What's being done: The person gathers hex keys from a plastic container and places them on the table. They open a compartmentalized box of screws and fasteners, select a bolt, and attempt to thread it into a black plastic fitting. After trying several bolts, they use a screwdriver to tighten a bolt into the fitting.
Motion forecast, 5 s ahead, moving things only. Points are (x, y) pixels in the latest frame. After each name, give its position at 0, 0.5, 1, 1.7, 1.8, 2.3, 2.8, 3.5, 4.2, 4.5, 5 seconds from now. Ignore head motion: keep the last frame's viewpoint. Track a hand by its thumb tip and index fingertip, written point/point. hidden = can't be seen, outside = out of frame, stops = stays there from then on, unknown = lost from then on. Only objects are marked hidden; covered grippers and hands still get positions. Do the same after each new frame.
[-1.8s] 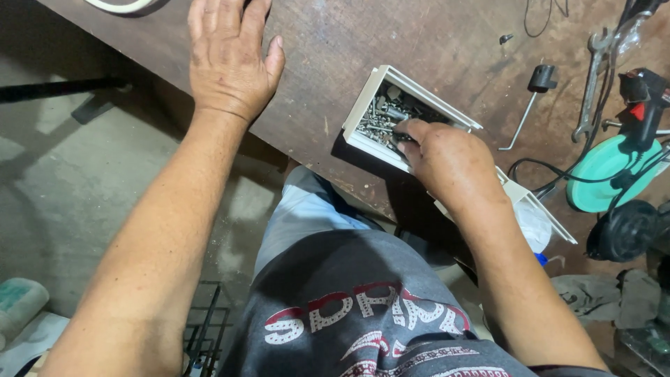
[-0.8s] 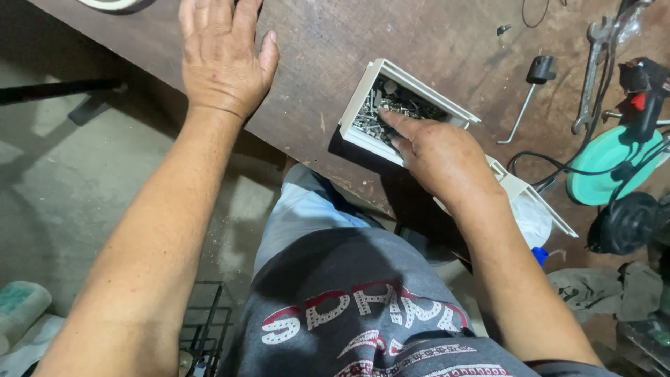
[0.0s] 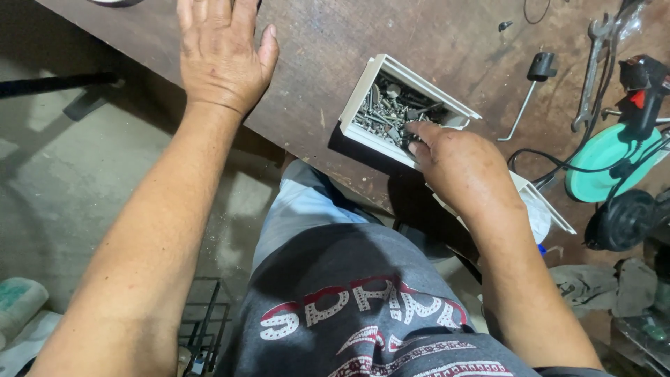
black plastic fitting: (541, 66) (541, 66) (541, 66) (541, 66) (541, 66) (541, 66) (541, 66) (544, 68) (562, 116) (553, 118) (540, 129)
short silver bolt: hidden hidden hidden hidden hidden (432, 138) (576, 131) (568, 182) (604, 137) (595, 132) (567, 144)
left hand: (271, 29)/outside (272, 27)/outside (272, 28)/outside (271, 26)/outside (269, 25)/outside (270, 31)/outside (273, 26)/outside (531, 53)/(537, 51) (547, 124)/(562, 103) (542, 133)/(562, 108) (522, 139)/(549, 117)
right hand: (418, 147)/(413, 126) (419, 147)/(409, 123) (407, 142)/(403, 125) (400, 118)/(393, 98) (399, 118)/(395, 101) (443, 142)/(437, 139) (576, 142)/(572, 135) (580, 192)/(569, 180) (597, 147)/(612, 135) (590, 138)/(603, 128) (571, 150)/(584, 139)

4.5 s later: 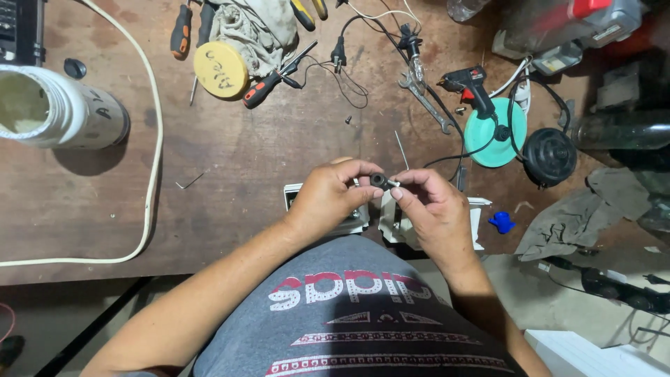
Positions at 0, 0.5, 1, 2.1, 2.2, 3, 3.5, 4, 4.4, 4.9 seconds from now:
black plastic fitting: (379, 181) (375, 192) (377, 196) (378, 205) stops
short silver bolt: (394, 183) (389, 195) (389, 200) stops
left hand: (378, 193)/(380, 172) (371, 201)/(373, 185) (381, 206)/(381, 188) (382, 201)/(385, 208) (383, 204)/(385, 207) (382, 201)/(385, 205) (380, 200)/(383, 205) (381, 201)/(383, 204) (382, 202)/(384, 205) (381, 206)/(384, 205)
right hand: (393, 188)/(397, 178) (392, 197)/(395, 186) (394, 205)/(395, 193) (394, 209)/(392, 201) (393, 209)/(392, 198) (392, 207)/(390, 196) (391, 208)/(391, 197) (389, 209)/(389, 197) (389, 208)/(389, 198) (389, 206)/(391, 206)

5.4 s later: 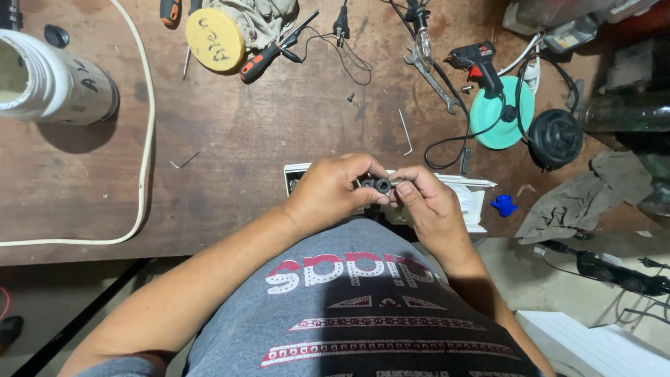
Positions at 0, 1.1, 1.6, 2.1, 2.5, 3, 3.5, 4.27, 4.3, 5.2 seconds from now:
black plastic fitting: (382, 185) (381, 181) (380, 188) (376, 189) (381, 185) (382, 189) (379, 180) (267, 172) (267, 173) (326, 175)
short silver bolt: (395, 185) (394, 185) (393, 189) (393, 187) (391, 187) (392, 186) (393, 185) hidden hidden (354, 117)
short dark bolt: (351, 97) (351, 97) (351, 97) (351, 97) (351, 97) (351, 97) (351, 97) (351, 97) (351, 97) (341, 172)
left hand: (387, 199)/(386, 173) (384, 191)/(380, 173) (381, 180)/(387, 189) (379, 170)/(381, 194) (383, 184)/(383, 181) (385, 201)/(388, 176) (379, 188)/(379, 178) (264, 167)/(272, 165) (262, 168)/(270, 166) (322, 171)/(335, 167)
right hand: (399, 181)/(387, 184) (402, 177)/(383, 198) (394, 193)/(391, 214) (394, 193)/(391, 213) (399, 184)/(388, 206) (397, 186)/(385, 196) (390, 190)/(387, 189) (354, 107)/(356, 92) (351, 106)/(351, 89) (344, 179)/(343, 164)

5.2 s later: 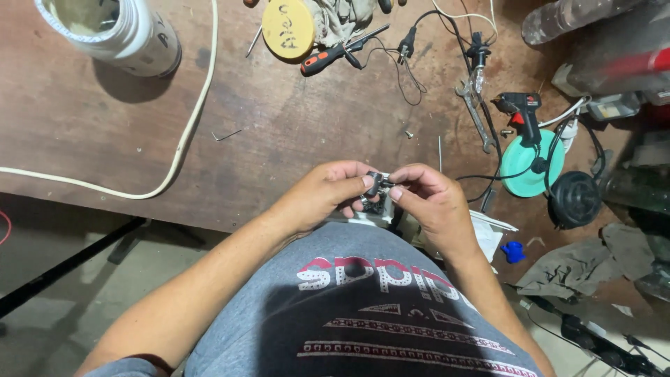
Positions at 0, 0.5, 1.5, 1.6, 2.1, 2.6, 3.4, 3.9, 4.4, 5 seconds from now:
black plastic fitting: (374, 184) (373, 187) (375, 188) (376, 191) (375, 194) (373, 198) (373, 198) (375, 202) (375, 198) (377, 206)
short dark bolt: (387, 184) (386, 186) (387, 190) (387, 191) (385, 194) hidden hidden hidden (390, 199) (394, 217)
left hand: (373, 180)/(382, 178) (372, 185)/(382, 183) (381, 203)/(382, 178) (378, 203)/(382, 180) (373, 205)/(375, 185) (372, 208)/(375, 190) (374, 209)/(373, 191) (376, 210)/(376, 192) (377, 208)/(377, 190) (382, 218)/(382, 196)
right hand: (388, 192)/(391, 177) (389, 192)/(393, 175) (384, 194)/(385, 187) (385, 194)/(384, 188) (379, 198)/(381, 190) (385, 187)/(380, 208) (388, 189)/(379, 212) (388, 198)/(384, 212) (384, 209)/(388, 190) (387, 209)/(388, 216)

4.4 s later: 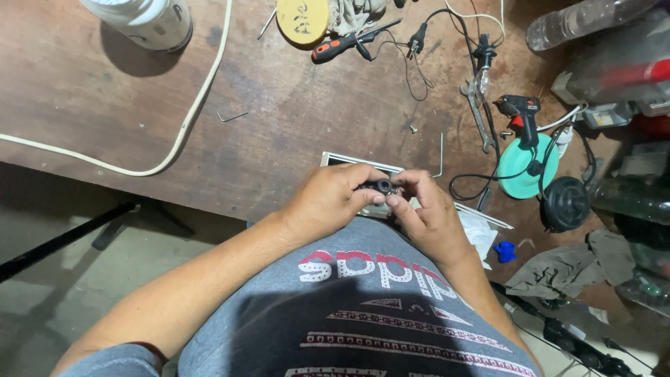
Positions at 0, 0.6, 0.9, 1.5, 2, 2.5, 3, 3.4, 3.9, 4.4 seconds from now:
black plastic fitting: (383, 186) (384, 195) (392, 213) (406, 300) (372, 321) (304, 249) (302, 236) (316, 247) (312, 235) (299, 240)
short dark bolt: (397, 188) (400, 205) (402, 214) (390, 266) (379, 313) hidden hidden hidden (322, 236) (309, 241)
left hand: (385, 196)/(385, 179) (388, 207)/(389, 186) (392, 223)/(393, 204) (410, 311)/(406, 286) (375, 330)/(376, 307) (303, 256)/(305, 239) (304, 241)/(305, 228) (316, 252)/(316, 239) (316, 243)/(311, 231) (303, 248)/(299, 235)
right hand: (391, 198)/(395, 180) (394, 198)/(393, 206) (398, 223)/(396, 213) (415, 303)/(414, 296) (380, 321)/(378, 312) (311, 249)/(314, 259) (308, 240)/(307, 246) (315, 252)/(324, 259) (337, 201)/(335, 197) (329, 188)/(325, 176)

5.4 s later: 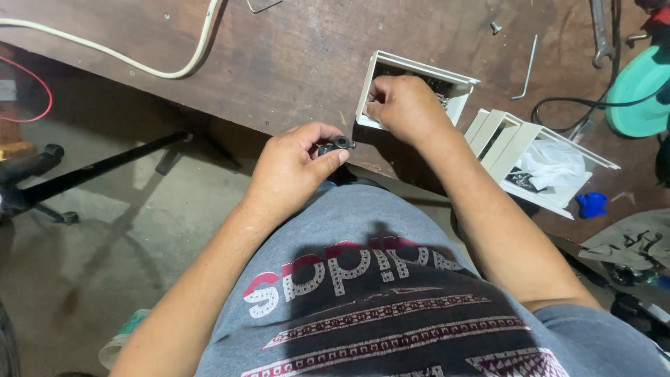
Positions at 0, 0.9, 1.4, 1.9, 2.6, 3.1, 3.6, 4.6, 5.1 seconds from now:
black plastic fitting: (340, 143) (317, 121) (334, 99) (329, 46) outside (309, 3) outside (261, 75) (288, 106)
short dark bolt: (352, 146) (337, 126) hidden hidden (338, 24) (334, 24) outside outside outside
long thin screw: hidden (388, 16) outside outside hidden hidden hidden (289, 48) (291, 112)
left hand: (342, 154)/(341, 138) (319, 133)/(321, 108) (319, 103)/(332, 89) (325, 62)/(326, 44) (315, 4)/outside (306, 9)/outside outside (251, 73)/(270, 60) (278, 104)/(297, 90)
right hand: (368, 110)/(369, 104) (379, 29)/(403, 33) (333, 118)/(341, 137) (327, 68)/(352, 85) (321, 23)/(341, 15) (311, 29)/(324, 6) (316, 5)/(327, 13) (296, 43)/(298, 29) (311, 123)/(314, 102)

